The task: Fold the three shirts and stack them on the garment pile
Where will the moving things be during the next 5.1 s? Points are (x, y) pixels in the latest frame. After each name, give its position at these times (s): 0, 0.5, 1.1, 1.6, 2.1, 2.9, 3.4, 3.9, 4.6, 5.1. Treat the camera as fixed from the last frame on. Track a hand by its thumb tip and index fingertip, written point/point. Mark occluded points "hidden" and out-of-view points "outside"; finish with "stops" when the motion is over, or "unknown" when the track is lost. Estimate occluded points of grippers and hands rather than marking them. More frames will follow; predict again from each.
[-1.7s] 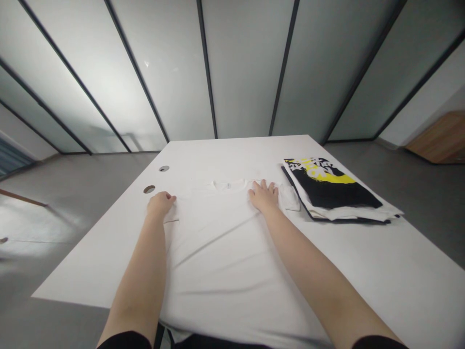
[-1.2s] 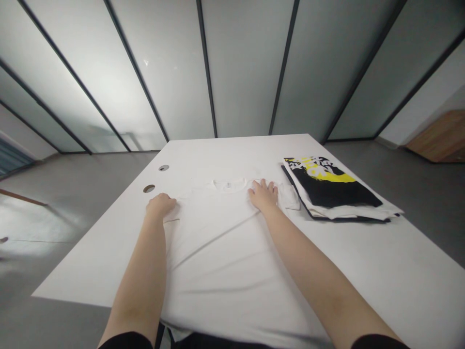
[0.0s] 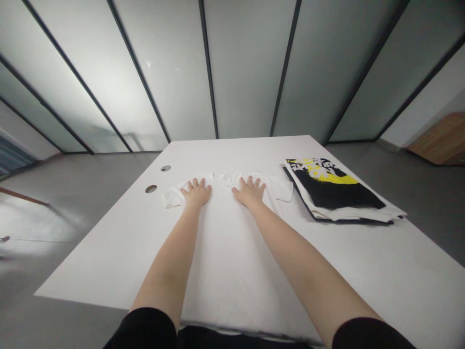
white T-shirt: (229, 231) (230, 232) (232, 231) (234, 231) (234, 231) (233, 232) (232, 231) (232, 231) (231, 231) (244, 239)
left hand: (208, 187)/(204, 182) (200, 186)/(196, 184) (200, 189)/(194, 187) (200, 189)/(194, 187) (200, 190)/(194, 187) (200, 190)/(193, 187) (201, 190)/(194, 187) (200, 190)/(194, 187) (205, 188)/(196, 182) (228, 200)/(218, 190)
right hand: (234, 189)/(242, 180) (247, 186)/(251, 180) (274, 184)/(272, 180) (273, 186)/(282, 184) (282, 180)/(287, 170) (258, 186)/(257, 181) (252, 187)/(253, 190) (256, 186)/(257, 178) (246, 190)/(252, 181) (254, 196)/(261, 185)

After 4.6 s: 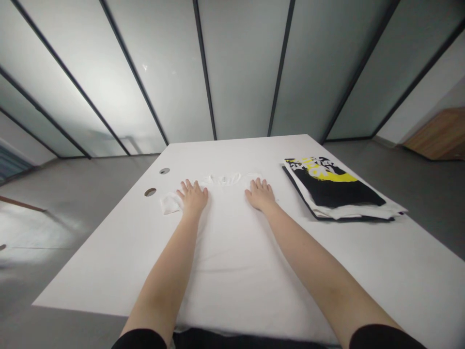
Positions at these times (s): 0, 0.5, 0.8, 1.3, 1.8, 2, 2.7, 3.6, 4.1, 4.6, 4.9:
white T-shirt: (232, 233) (246, 241) (249, 239) (240, 232) (232, 231) (232, 232) (237, 232) stops
left hand: (205, 190)/(197, 183) (229, 201)/(219, 191) (235, 200)/(224, 190) (218, 189)/(207, 185) (179, 193)/(172, 189) (175, 195)/(167, 195) (202, 178)/(199, 182) (214, 189)/(210, 184) (211, 189)/(213, 186) (209, 191)/(213, 186) (214, 195)/(211, 186)
right hand: (247, 191)/(253, 182) (255, 196)/(261, 186) (257, 194)/(263, 187) (256, 188)/(264, 180) (257, 187)/(264, 181) (257, 188)/(262, 183) (257, 189)/(261, 183) (255, 189)/(259, 182) (264, 184)/(261, 178) (260, 189)/(265, 181) (260, 189)/(265, 180)

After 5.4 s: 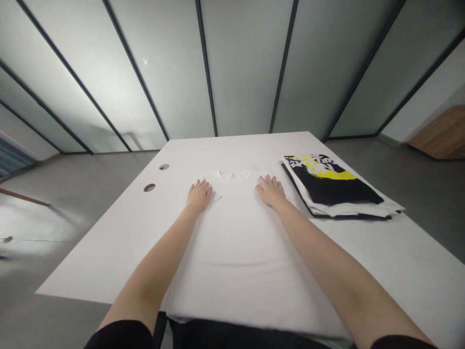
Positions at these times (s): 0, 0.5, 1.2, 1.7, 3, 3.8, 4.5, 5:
white T-shirt: (237, 227) (241, 229) (240, 208) (240, 210) (236, 191) (236, 197) (237, 197) (235, 204)
left hand: (211, 189)/(210, 185) (221, 214)/(209, 200) (220, 187)/(211, 178) (224, 187)/(221, 182) (224, 192)/(215, 182) (206, 217)/(204, 219) (243, 192)/(243, 189) (238, 201)/(235, 192)
right hand: (258, 187)/(261, 180) (259, 206)/(263, 193) (253, 180)/(254, 172) (246, 188)/(247, 180) (247, 189)/(251, 180) (271, 221)/(265, 213) (287, 215)/(284, 209) (284, 223)/(274, 209)

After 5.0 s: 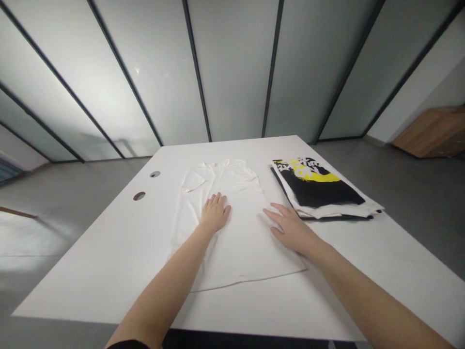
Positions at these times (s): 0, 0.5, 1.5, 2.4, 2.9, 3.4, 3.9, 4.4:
white T-shirt: (225, 209) (226, 220) (221, 224) (212, 224) (211, 224) (211, 224) (212, 219) (211, 204)
left hand: (228, 206)/(225, 197) (236, 216)/(229, 211) (258, 183)/(254, 181) (220, 182)/(224, 178) (236, 185)/(234, 185) (238, 180)/(236, 182) (237, 195)/(231, 185) (234, 185)/(230, 177)
right hand: (273, 226)/(263, 212) (270, 226)/(275, 230) (267, 257)/(252, 235) (244, 275)/(231, 262) (242, 282)/(241, 281) (248, 283)/(248, 287) (241, 274)/(229, 244) (229, 268)/(217, 245)

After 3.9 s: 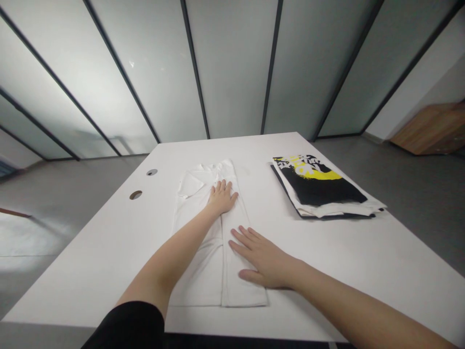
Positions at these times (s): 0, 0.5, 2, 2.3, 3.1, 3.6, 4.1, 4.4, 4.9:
white T-shirt: (211, 219) (210, 203) (211, 204) (211, 204) (209, 214) (206, 234) stops
left hand: (236, 194)/(230, 183) (234, 184)/(229, 175) (236, 183)/(229, 176) (237, 183)/(235, 183) (248, 204)/(243, 196) (250, 236)/(245, 232) (250, 250)/(245, 236) (254, 254)/(246, 232) (253, 255)/(246, 231)
right hand: (241, 276)/(229, 244) (229, 269)/(216, 246) (234, 290)/(216, 265) (236, 296)/(216, 293) (266, 204)/(261, 215) (254, 204)/(242, 211) (229, 207)/(228, 194) (234, 191)/(239, 179) (233, 184)/(240, 173)

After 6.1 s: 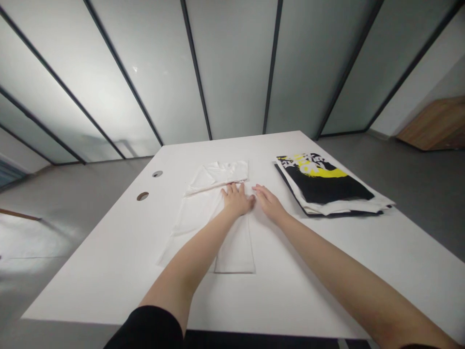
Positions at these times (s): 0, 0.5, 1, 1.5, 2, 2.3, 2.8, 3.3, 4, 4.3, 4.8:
white T-shirt: (214, 207) (212, 195) (215, 199) (214, 212) (215, 211) (219, 198) (217, 194) (211, 236) (213, 234) (206, 230) (215, 218)
left hand: (252, 196)/(240, 184) (243, 182)/(235, 179) (230, 207)/(226, 200) (208, 218)/(209, 216) (210, 223)/(207, 209) (207, 215)/(208, 208) (212, 214)/(211, 215) (196, 209)/(202, 209) (183, 204)/(183, 197) (173, 205)/(169, 203) (174, 203)/(170, 204)
right hand: (255, 190)/(248, 189) (254, 189)/(248, 188) (249, 198)/(244, 193) (235, 217)/(240, 222) (222, 201)/(228, 188) (223, 189)/(227, 178) (220, 185)/(220, 175) (207, 237)/(198, 218) (222, 209)/(215, 202) (232, 210)/(234, 198) (245, 192)/(242, 181)

